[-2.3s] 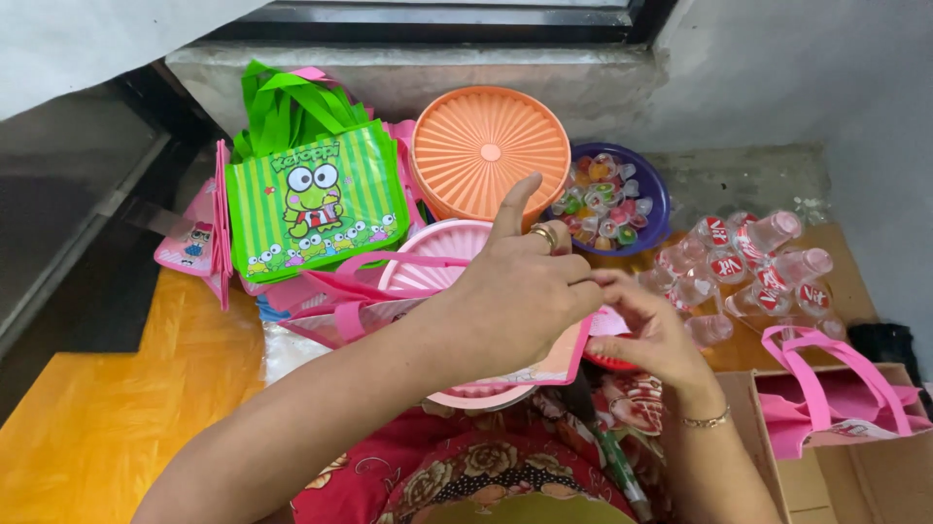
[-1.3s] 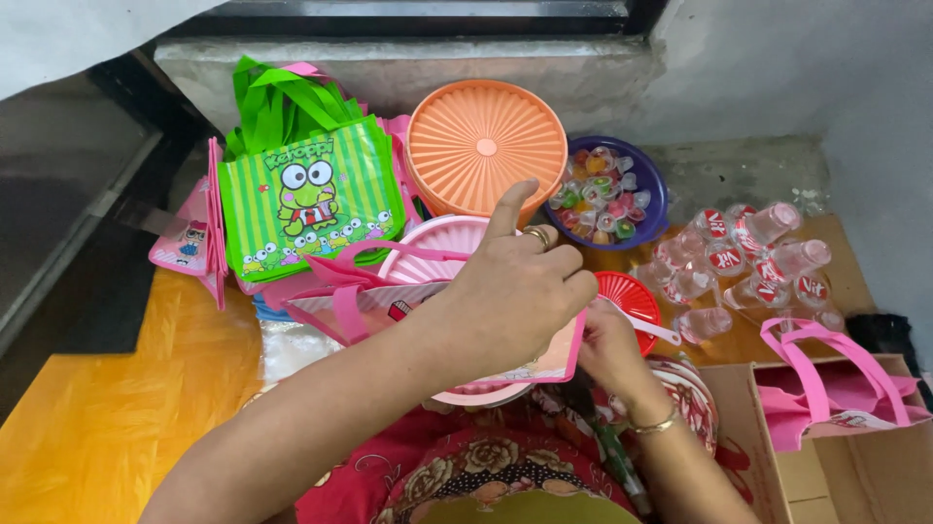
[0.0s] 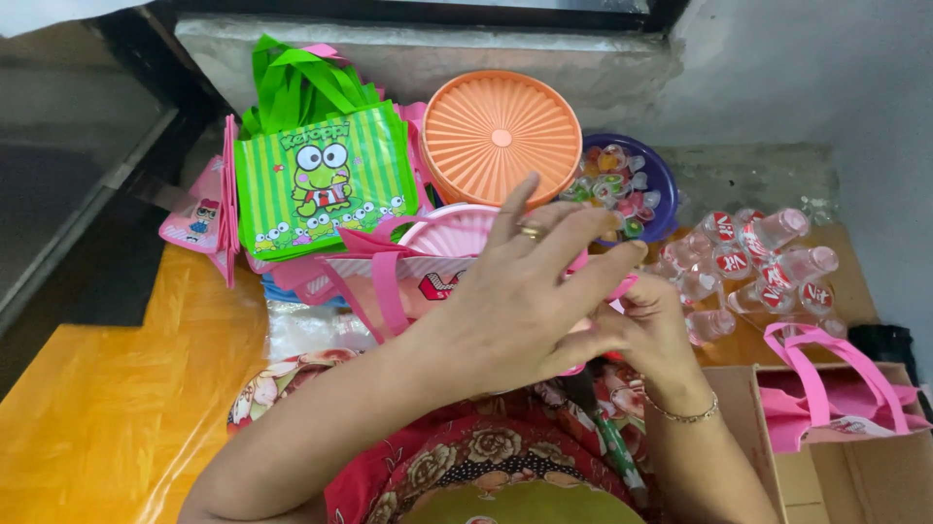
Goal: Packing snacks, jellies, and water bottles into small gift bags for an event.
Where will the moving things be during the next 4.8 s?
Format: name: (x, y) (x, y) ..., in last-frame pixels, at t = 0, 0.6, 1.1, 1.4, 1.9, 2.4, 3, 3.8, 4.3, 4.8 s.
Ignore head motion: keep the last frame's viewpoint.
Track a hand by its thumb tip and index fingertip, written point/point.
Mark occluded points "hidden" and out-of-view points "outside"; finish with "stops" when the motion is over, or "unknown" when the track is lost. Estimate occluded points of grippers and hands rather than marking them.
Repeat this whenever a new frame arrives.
pink LOL Surprise gift bag: (445, 303) (494, 299) (496, 314) (498, 311) (512, 319) (526, 328) (532, 338) (547, 354) (550, 333) (565, 330)
left hand: (633, 329)/(634, 253) (420, 276)/(403, 265) (431, 279)/(387, 287) (475, 243)/(451, 231) (464, 317)/(446, 326) (493, 344)/(472, 345) (524, 375)/(534, 348) (533, 399)/(510, 411) (519, 393)/(501, 403) (550, 380)/(489, 389)
right hand: (574, 310)/(577, 300) (606, 278)/(606, 270) (588, 283)/(580, 260) (592, 230)/(595, 221) (615, 273)/(583, 250) (638, 313)/(626, 320) (576, 381)/(566, 318) (576, 341)/(590, 364) (625, 344)/(644, 364) (613, 330)/(639, 357)

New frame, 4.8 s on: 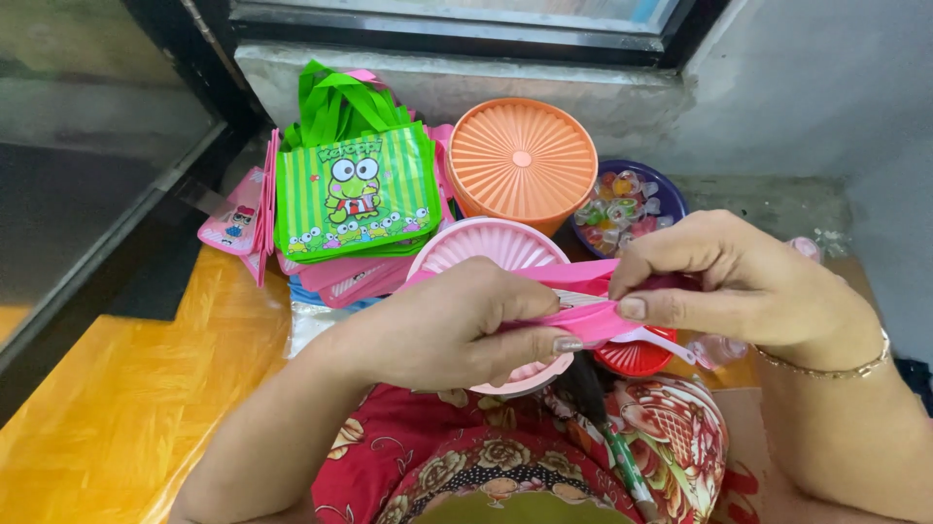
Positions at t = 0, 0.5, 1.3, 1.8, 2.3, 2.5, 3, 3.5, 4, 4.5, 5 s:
pink LOL Surprise gift bag: (580, 306) (588, 307) (588, 308) (549, 311) (577, 326) (570, 313) (575, 311) (587, 302) (551, 313) (546, 349) (492, 248)
left hand: (566, 346)/(512, 357) (622, 338)/(549, 356) (587, 342)/(550, 368) (502, 344)/(492, 360) (585, 380)/(525, 379) (560, 382)/(503, 387) (579, 364)/(556, 380) (620, 325)/(551, 357) (612, 209)/(593, 264) (643, 211)/(666, 189) (718, 284)/(648, 127)
right hand: (623, 307)/(646, 333) (624, 320)/(636, 343) (631, 308)/(658, 333) (638, 304)/(654, 335) (592, 374)/(640, 371) (594, 370)/(663, 356) (604, 353)/(664, 357) (660, 295)/(686, 326) (725, 300)/(648, 206) (622, 201)/(596, 209) (601, 399)/(650, 289)

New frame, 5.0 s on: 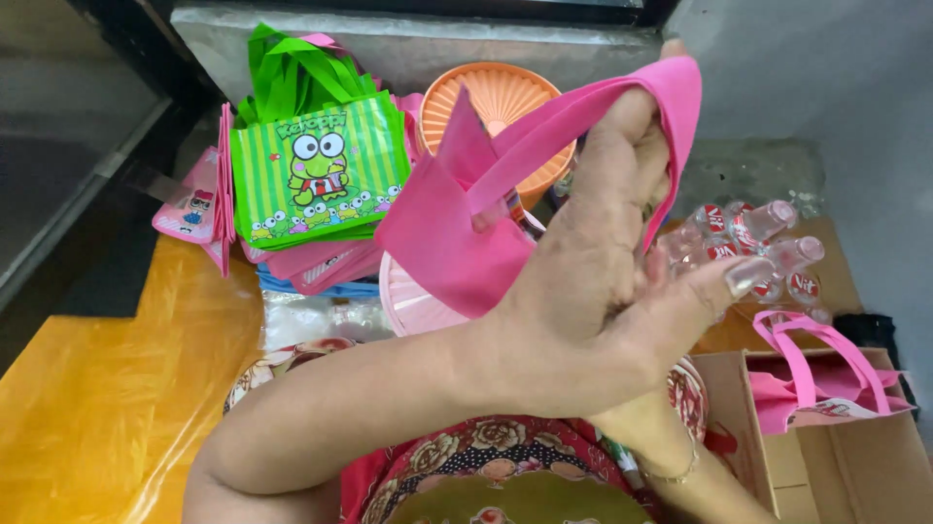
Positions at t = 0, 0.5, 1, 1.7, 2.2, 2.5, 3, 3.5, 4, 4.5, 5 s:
pink LOL Surprise gift bag: (474, 233) (525, 284) (520, 332) (526, 306) (532, 320) (542, 298) (526, 306) (530, 304) (621, 321) outside outside
left hand: (731, 272)/(648, 91) (606, 212)/(560, 81) (670, 165)/(645, 132) (649, 234)/(611, 252) (634, 289)/(586, 273) (571, 341)/(533, 238) (468, 309)/(456, 294) (493, 285)/(494, 272) (546, 314)/(548, 307) (840, 406)/(843, 398) outside
right hand: (594, 387)/(642, 268) (605, 280)/(599, 261) (507, 403)/(527, 356) (600, 278)/(605, 242) (615, 281)/(578, 216) (599, 248)/(601, 238) (605, 234)/(623, 226) (582, 290)/(584, 238) (704, 263)/(688, 253) outside outside

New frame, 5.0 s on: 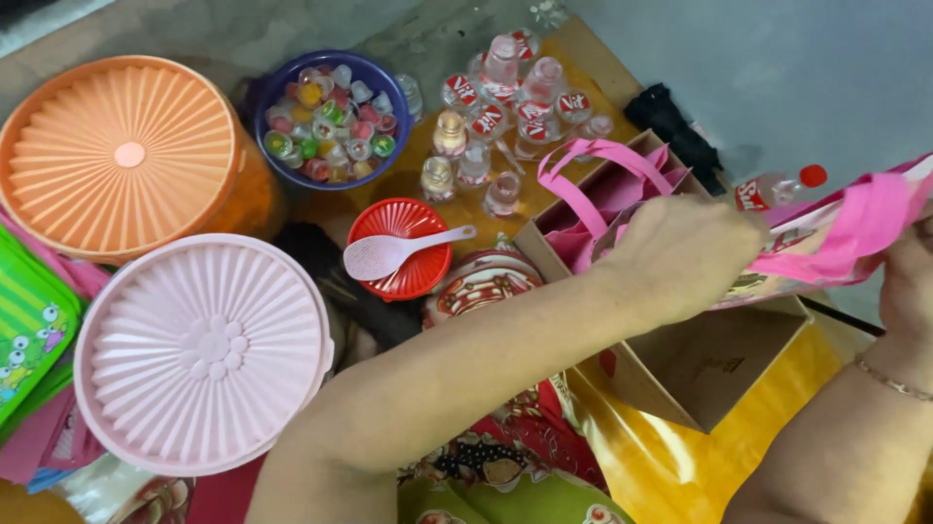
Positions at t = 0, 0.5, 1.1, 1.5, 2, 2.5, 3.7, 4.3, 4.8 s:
pink LOL Surprise gift bag: (816, 247) (677, 265) (663, 266) (648, 244) (637, 230) (632, 219) (647, 229) (630, 230) (542, 274)
left hand: (722, 244)/(725, 263) (649, 266)/(647, 279) (627, 258)/(620, 256) (599, 245)/(596, 243) (596, 249)/(585, 216) (593, 234)/(593, 197) (619, 221)/(606, 186) (560, 235)/(548, 190) (179, 416)/(170, 400)
right hand: (906, 237)/(907, 238) (705, 251)/(696, 245) (686, 255)/(692, 269) (666, 229)/(636, 252) (664, 196)/(629, 224) (668, 198)/(619, 208) (678, 213)/(730, 181) (639, 241)/(697, 210) (409, 306)/(398, 289)

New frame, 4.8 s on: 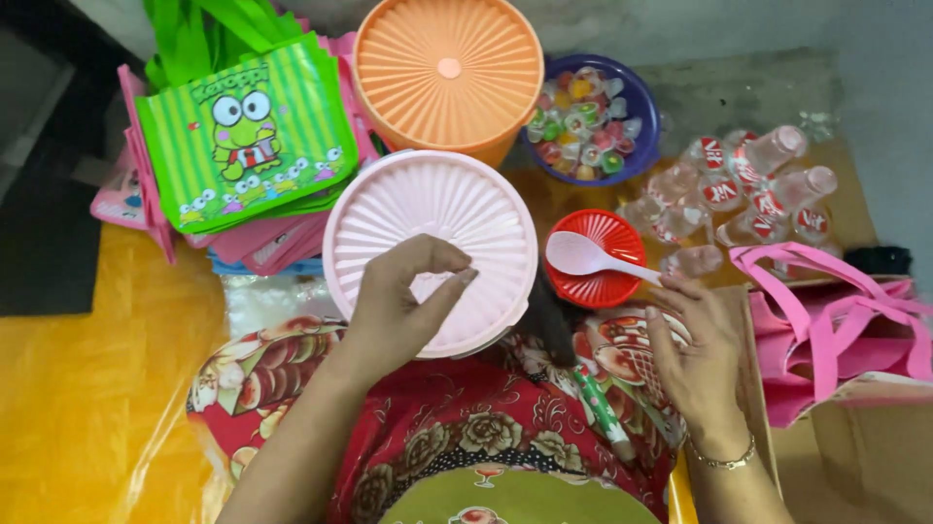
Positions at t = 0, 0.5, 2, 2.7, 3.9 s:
small clear plastic bag: hidden hidden (279, 298) (330, 344) (418, 320)
left hand: (474, 283)/(473, 266) (355, 269)/(333, 260) (219, 291)/(223, 286) (312, 325)/(317, 303) (439, 346)/(407, 299)
right hand: (652, 312)/(651, 292) (525, 311)/(520, 291) (539, 328)/(549, 340) (475, 305)/(471, 296) (427, 334)/(449, 295)

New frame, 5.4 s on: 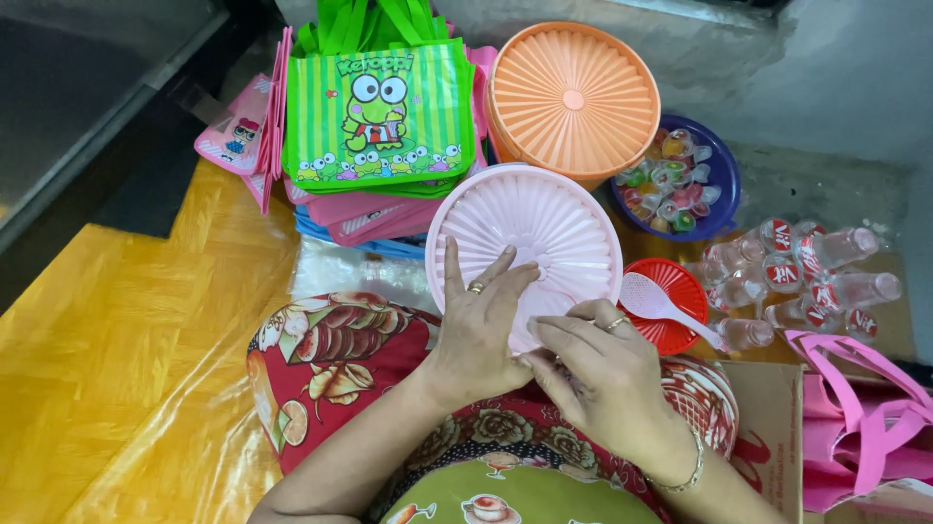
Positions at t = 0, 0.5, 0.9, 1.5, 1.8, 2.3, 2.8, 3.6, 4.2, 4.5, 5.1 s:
small clear plastic bag: (534, 323) (543, 355) (561, 378) (571, 369) (550, 342) (441, 268) (434, 254) (481, 283) (487, 287) stops
left hand: (549, 342)/(535, 275) (556, 375)/(546, 293) (585, 375)/(569, 325) (597, 385)/(571, 315) (576, 342)/(549, 288) (473, 285)/(440, 248) (462, 280)/(430, 236) (490, 310)/(474, 263) (495, 307)/(477, 273) (499, 310)/(479, 276) (499, 309)/(483, 277)
right hand: (525, 354)/(535, 330) (525, 402)/(546, 383) (576, 346)/(597, 339) (593, 354)/(594, 344) (563, 318)/(566, 320) (603, 263)/(602, 248) (637, 141)/(644, 161) (633, 150)/(640, 170) (632, 148)/(643, 161) (631, 151)/(642, 159) (633, 153)/(628, 165)

